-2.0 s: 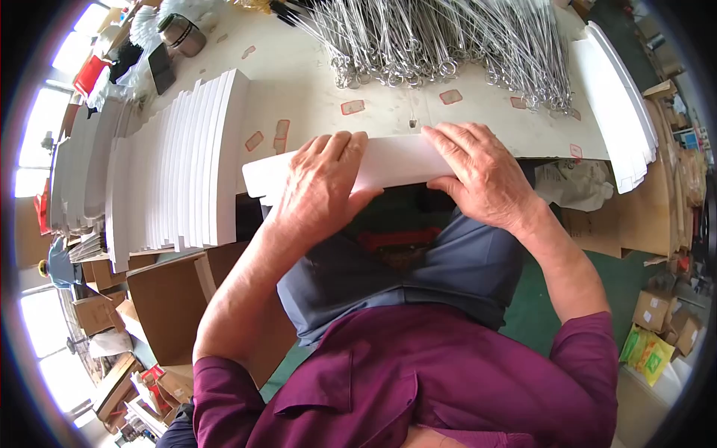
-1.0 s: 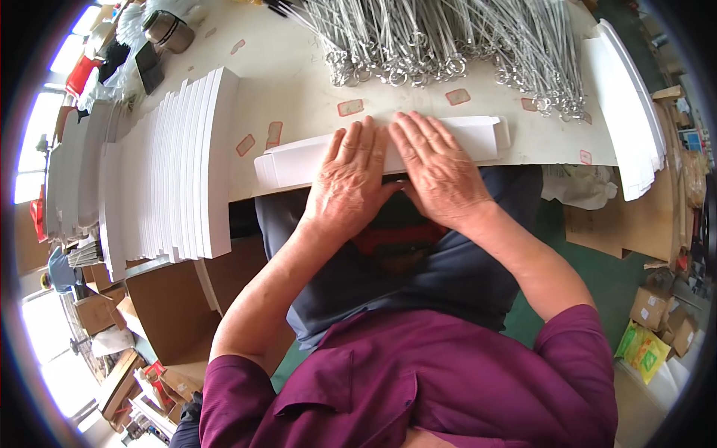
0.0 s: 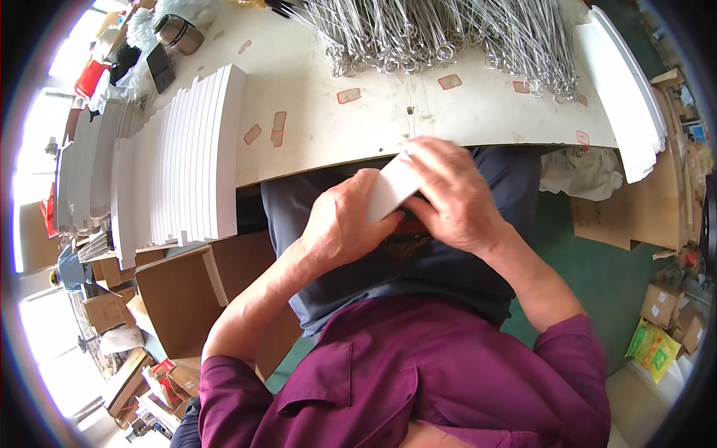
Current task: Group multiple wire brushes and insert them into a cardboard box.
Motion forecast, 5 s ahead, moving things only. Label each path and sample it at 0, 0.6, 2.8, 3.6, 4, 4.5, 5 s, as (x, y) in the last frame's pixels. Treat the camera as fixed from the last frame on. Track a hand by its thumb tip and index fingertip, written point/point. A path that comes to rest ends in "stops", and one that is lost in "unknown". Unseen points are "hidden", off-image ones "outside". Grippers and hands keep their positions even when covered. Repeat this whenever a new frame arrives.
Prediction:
long white cardboard box: (375, 204) (379, 223) (377, 233) (378, 236) (379, 238) (377, 232) (373, 229)
left hand: (393, 220)/(377, 185) (402, 232)/(383, 189) (401, 234)/(386, 201) (394, 241)/(385, 199) (392, 242)/(384, 203) (395, 231)/(382, 192) (390, 233)/(375, 192)
right hand: (414, 200)/(403, 168) (408, 210)/(409, 203) (401, 205)/(406, 208) (403, 207)/(407, 212) (401, 209)/(405, 217) (394, 215)/(394, 193) (378, 234)/(380, 191)

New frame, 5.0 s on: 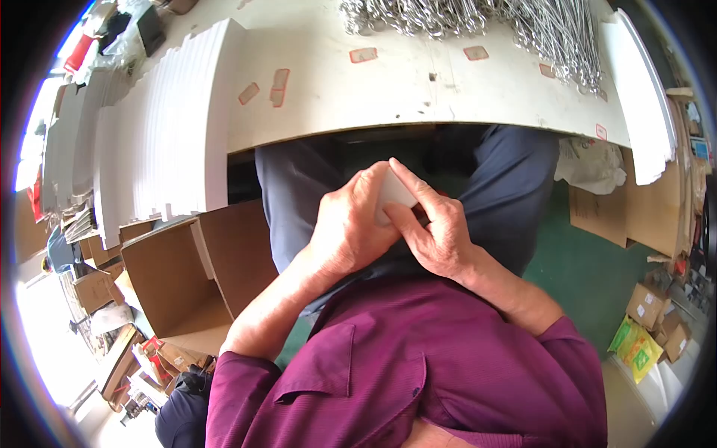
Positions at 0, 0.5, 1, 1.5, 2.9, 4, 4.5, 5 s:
long white cardboard box: (383, 204) (315, 170) (259, 131) (267, 106) stops
set of black-bristled wire brushes: hidden hidden outside outside outside (593, 112) (594, 85) (593, 75)
left hand: (401, 209)/(387, 163) (346, 163)/(311, 126) (334, 27)/(311, 24) (349, 23)/(343, 24) outside (453, 209)/(443, 213) (458, 157)/(465, 149) (471, 41)/(467, 25)
right hand: (389, 210)/(394, 163) (436, 111)/(440, 96) (447, 93)/(448, 91) (443, 94)/(447, 94) (369, 11)/outside (561, 80)/(486, 65) (574, 81)/(536, 81) (564, 80)/(537, 83)

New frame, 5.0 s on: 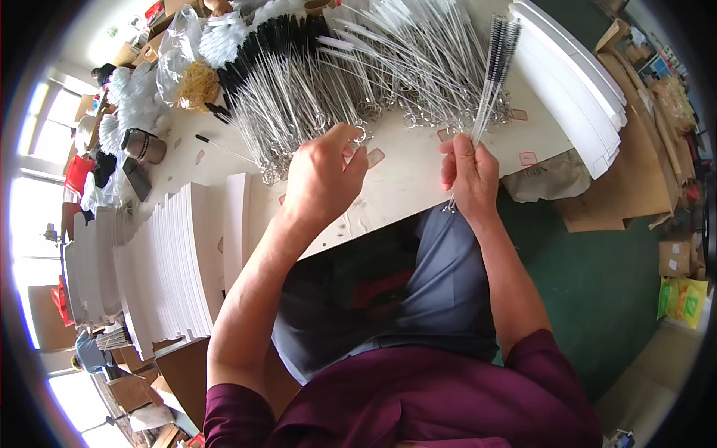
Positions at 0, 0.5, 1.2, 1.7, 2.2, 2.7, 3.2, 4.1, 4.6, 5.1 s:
set of black-bristled wire brushes: (484, 112) (485, 116) (477, 116) (473, 116) (471, 118) (468, 118) (465, 116) stops
thin wire brush set with ring: hidden hidden hidden hidden (335, 92) (343, 98) (338, 115) (344, 147) (343, 161) (343, 161)
left hand: (359, 152)/(353, 136) (357, 144)/(342, 137) (361, 144)/(344, 135) (359, 149)/(341, 139) (357, 145)/(340, 143) (358, 145)/(354, 146) (352, 168)/(350, 171) (355, 224)/(353, 227) (349, 238)/(349, 237) (346, 235)/(347, 231)
right hand: (460, 135)/(441, 150) (456, 138)/(439, 155) (451, 140)/(438, 156) (448, 141)/(437, 157) (446, 143)/(437, 157) (444, 145)/(436, 159) stops

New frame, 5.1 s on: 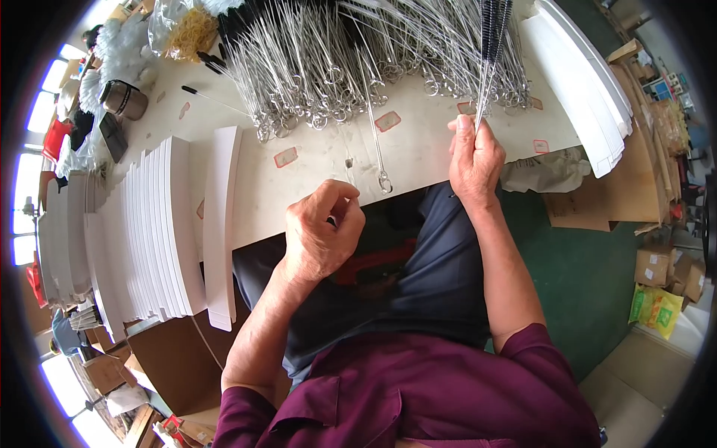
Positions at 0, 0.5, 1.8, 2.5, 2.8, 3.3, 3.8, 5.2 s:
set of black-bristled wire brushes: (484, 90) (484, 88) (471, 90) (516, 93) (518, 93) (513, 92) (517, 94) (509, 90)
set of white-bristled wire brushes: hidden hidden hidden (415, 44) (412, 49) (400, 51) (394, 49) (428, 16)
left hand: (350, 202)/(351, 197) (331, 189)/(330, 190) (373, 157)/(363, 172) (404, 115)/(390, 116) (455, 105)/(445, 97) (449, 105)/(442, 104) (446, 90)/(442, 82) (470, 57)/(470, 60)
right hand: (460, 119)/(456, 127) (462, 117)/(457, 124) (455, 118)/(450, 129) (494, 107)/(474, 122) (495, 111)/(472, 123) (491, 111)/(469, 124) (493, 111)/(471, 122) (484, 112)/(465, 123)

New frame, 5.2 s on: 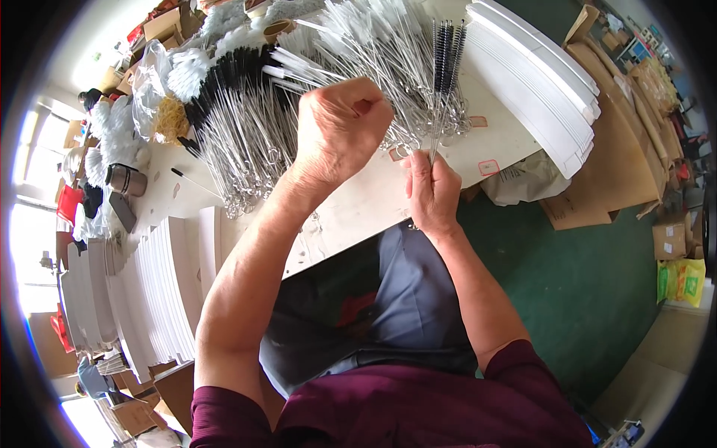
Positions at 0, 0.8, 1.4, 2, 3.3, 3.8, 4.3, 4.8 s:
set of black-bristled wire brushes: (438, 121) (438, 117) (436, 118) (439, 116) (326, 128) (298, 125) (341, 113) (394, 115)
set of white-bristled wire brushes: (330, 81) (278, 93) (237, 126) (233, 245) (223, 315) (219, 326) (219, 309) (199, 294)
left hand: (377, 107)/(379, 110) (250, 69)/(274, 59) (122, 138)/(160, 113) (109, 224)/(125, 201) (168, 301)/(181, 302) (187, 312)/(197, 316) (165, 300)/(176, 298) (111, 304)/(125, 300)
right hand: (414, 153)/(404, 166) (417, 148)/(407, 164) (416, 145)/(408, 162) (418, 144)/(411, 160) (324, 169)/(322, 163) (306, 159)/(306, 156) (343, 148)/(335, 143) (400, 140)/(397, 134)

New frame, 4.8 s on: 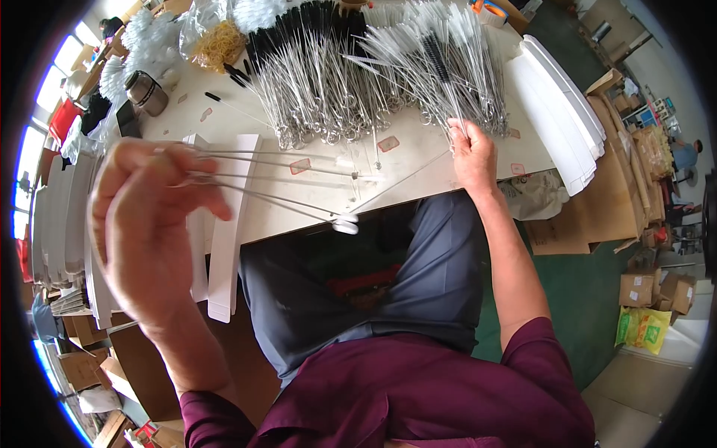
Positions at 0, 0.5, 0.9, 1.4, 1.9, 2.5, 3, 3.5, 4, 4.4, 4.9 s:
set of black-bristled wire brushes: (454, 106) (473, 109) (367, 128) (379, 130) (287, 176) (309, 191) (323, 186) (316, 191) (324, 190) stops
set of white-bristled wire brushes: (274, 190) (248, 219) (313, 240) (307, 248) (317, 256) (309, 227) (322, 214) (303, 220) (313, 219) (320, 220) (318, 212)
left hand: (143, 163)/(173, 162) (131, 177)/(158, 188) (209, 175)/(232, 198) (224, 180)/(246, 206) (239, 182)/(259, 206) (236, 152)/(260, 170) (259, 141)/(279, 158) (238, 151)/(258, 162) (246, 145)/(261, 153) (254, 148)/(261, 148) (274, 174)/(274, 169)
right hand: (454, 127)/(451, 122) (465, 129)/(456, 130) (367, 159)/(354, 177) (370, 163)/(356, 180) (309, 217)/(302, 234) (322, 225)/(312, 248) (335, 217)/(323, 240) (331, 221)/(317, 246) (339, 225)/(324, 246) stops

